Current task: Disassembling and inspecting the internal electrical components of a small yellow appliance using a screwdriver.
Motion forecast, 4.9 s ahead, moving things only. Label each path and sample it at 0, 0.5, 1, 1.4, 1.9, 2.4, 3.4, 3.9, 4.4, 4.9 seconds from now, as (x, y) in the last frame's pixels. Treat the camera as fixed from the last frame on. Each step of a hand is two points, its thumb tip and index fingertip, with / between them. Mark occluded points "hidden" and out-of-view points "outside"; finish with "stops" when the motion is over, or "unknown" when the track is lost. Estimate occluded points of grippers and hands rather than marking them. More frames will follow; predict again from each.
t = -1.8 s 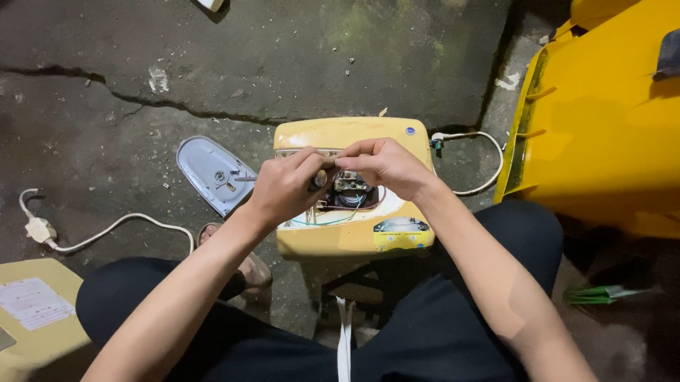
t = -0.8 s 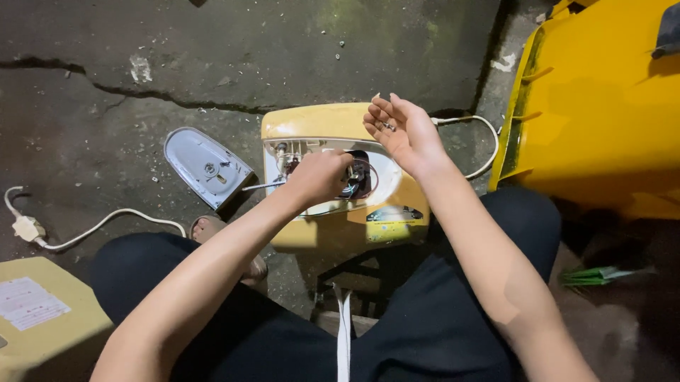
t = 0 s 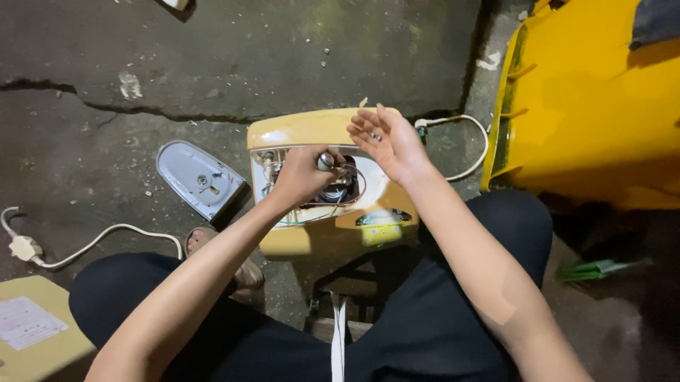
grey and blue screwdriver: (325, 162) (275, 167) (64, 126) (1, 138) (59, 134) (296, 154) (353, 143) (352, 137) (339, 134) (341, 142)
small metal screws: (374, 136) (319, 172) (239, 188) hidden hidden hidden hidden hidden hidden hidden
left hand: (341, 174)/(345, 163) (303, 175)/(298, 153) (97, 97)/(89, 92) (20, 103)/(20, 104) (88, 110)/(87, 117) (223, 154)/(214, 158) (233, 203)/(233, 205) (221, 207)/(225, 204) (193, 189)/(196, 189) (189, 202)/(192, 199)
right hand: (381, 104)/(360, 110) (322, 137)/(299, 152) (240, 168)/(228, 181) (233, 163)/(221, 176) (181, 138)/(180, 153) (296, 164)/(294, 183) (358, 147)/(347, 166) (357, 142)/(347, 164) (336, 144)/(327, 144) (329, 156)/(334, 158)

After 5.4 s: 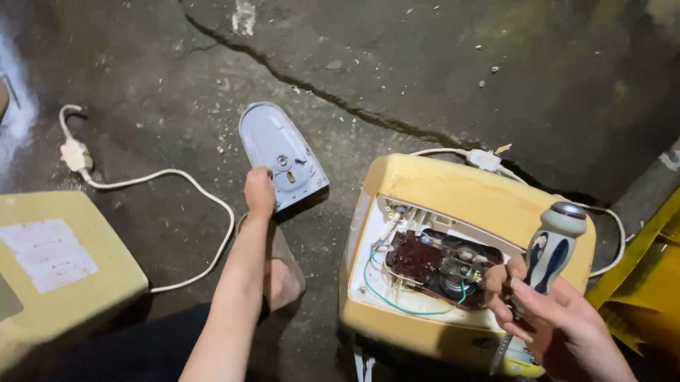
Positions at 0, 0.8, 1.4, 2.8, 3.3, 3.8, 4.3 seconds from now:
grey and blue screwdriver: (542, 267) (532, 288) (589, 323) (593, 289) (597, 286) (603, 313) (613, 323)
left hand: (263, 179)/(270, 174) (301, 138)/(301, 134) (566, 332)/(579, 325) (567, 309)/(570, 294) (552, 309)/(561, 292) (558, 326)/(570, 330) (555, 345)/(568, 342)
right hand: (517, 282)/(512, 276) (506, 280)/(491, 281) (545, 308)/(529, 286) (569, 261)/(548, 245) (553, 264)/(532, 254) (561, 288)/(533, 283) (567, 299)/(538, 298)

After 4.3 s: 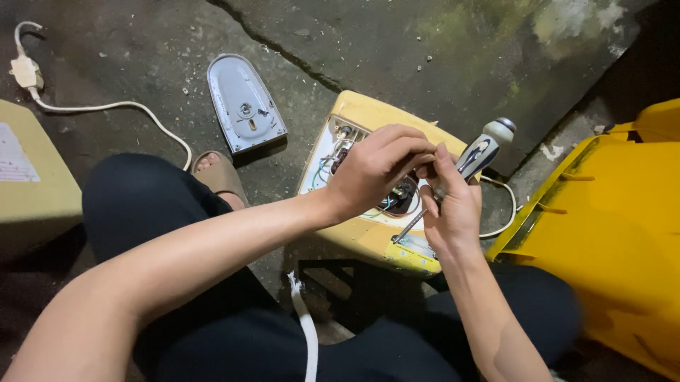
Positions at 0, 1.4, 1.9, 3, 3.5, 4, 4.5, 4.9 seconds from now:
grey and blue screwdriver: (470, 164) (470, 163) (471, 162) (460, 165) (452, 170) (471, 178) (490, 181) (481, 176)
tiny metal fastener: hidden (428, 145) hidden (411, 156) (415, 163) (427, 172) (432, 172) (427, 174)
left hand: (430, 156)/(437, 150) (421, 144)/(432, 138) (421, 150)/(433, 144) (411, 149)/(419, 139) (415, 166)/(426, 148) (428, 175)/(434, 158) (434, 169)/(437, 164) (425, 170)/(428, 167)
right hand: (445, 149)/(431, 159) (428, 152)/(427, 143) (429, 153)/(426, 144) (413, 158)/(428, 151) (415, 162)/(429, 172) (430, 169)/(445, 183) (434, 168)/(454, 185) (427, 168)/(450, 185)

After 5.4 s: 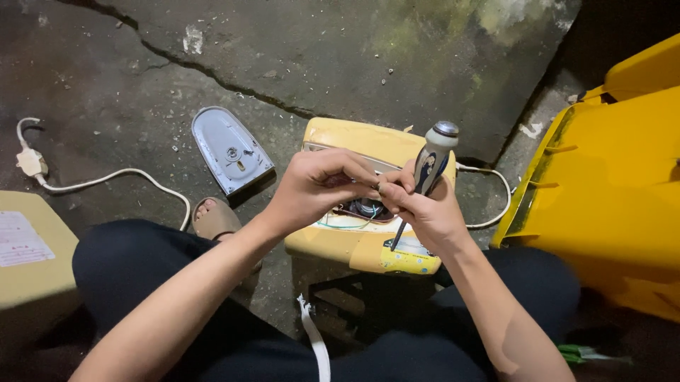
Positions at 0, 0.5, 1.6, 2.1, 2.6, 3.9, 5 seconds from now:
grey and blue screwdriver: (427, 173) (425, 173) (412, 170) (411, 170) (411, 171) (419, 170) (416, 164)
tiny metal fastener: (378, 186) hidden (377, 172) (383, 172) (385, 172) (382, 173) hidden
left hand: (377, 192)/(376, 185) (377, 189)/(379, 186) (373, 177)/(378, 156) (379, 173)/(376, 148) (386, 173)/(382, 151) (378, 175)/(375, 146) (381, 185)/(386, 153)
right hand: (380, 183)/(407, 190) (382, 186)/(409, 191) (381, 174)/(400, 183) (383, 171)/(399, 180) (387, 170)/(401, 184) (388, 164)/(401, 179) (379, 176)/(405, 174)

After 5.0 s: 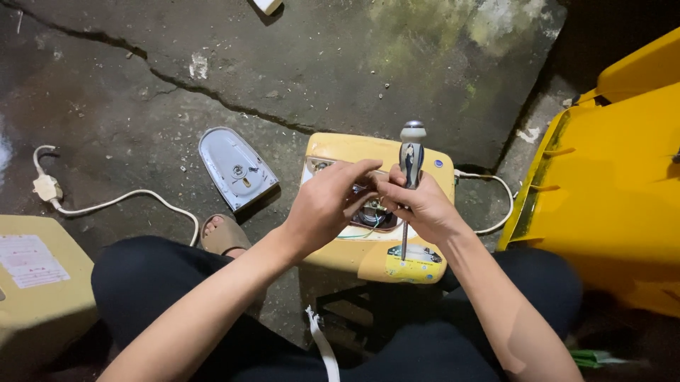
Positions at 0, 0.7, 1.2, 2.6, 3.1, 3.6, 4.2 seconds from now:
grey and blue screwdriver: (410, 172) (413, 169) (412, 172) (489, 151) (479, 154) (442, 145) (404, 190)
left hand: (377, 193)/(379, 162) (371, 180)/(378, 159) (297, 153)/(304, 139) (381, 189)/(387, 189) (280, 154)/(273, 145) (350, 195)/(349, 179) (349, 207)/(350, 186)
right hand: (375, 184)/(400, 182) (381, 180)/(405, 180) (387, 164)/(375, 182) (510, 116)/(492, 146) (501, 125)/(463, 145) (429, 131)/(413, 152) (400, 205)/(401, 192)

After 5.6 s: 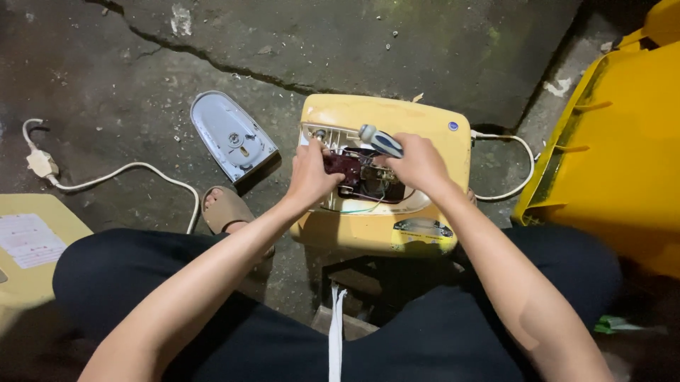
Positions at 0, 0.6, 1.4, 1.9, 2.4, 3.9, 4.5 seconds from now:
grey and blue screwdriver: (388, 145) (396, 151) (407, 157) stops
dark red circuit module: (340, 170) (345, 174) (342, 174) (342, 177) (342, 178) (354, 183) (353, 182)
left hand: (344, 180)/(327, 156) (337, 176)/(333, 157) (353, 139)/(338, 145) (357, 157)/(355, 156) (356, 167)/(351, 162) (363, 167)/(362, 165) (362, 164)/(356, 166)
right hand: (381, 167)/(382, 153) (399, 160)/(403, 144) (348, 186)/(356, 185) (348, 191)/(356, 184) (345, 194)/(353, 184) (354, 186)/(358, 185) (351, 189)/(357, 183)

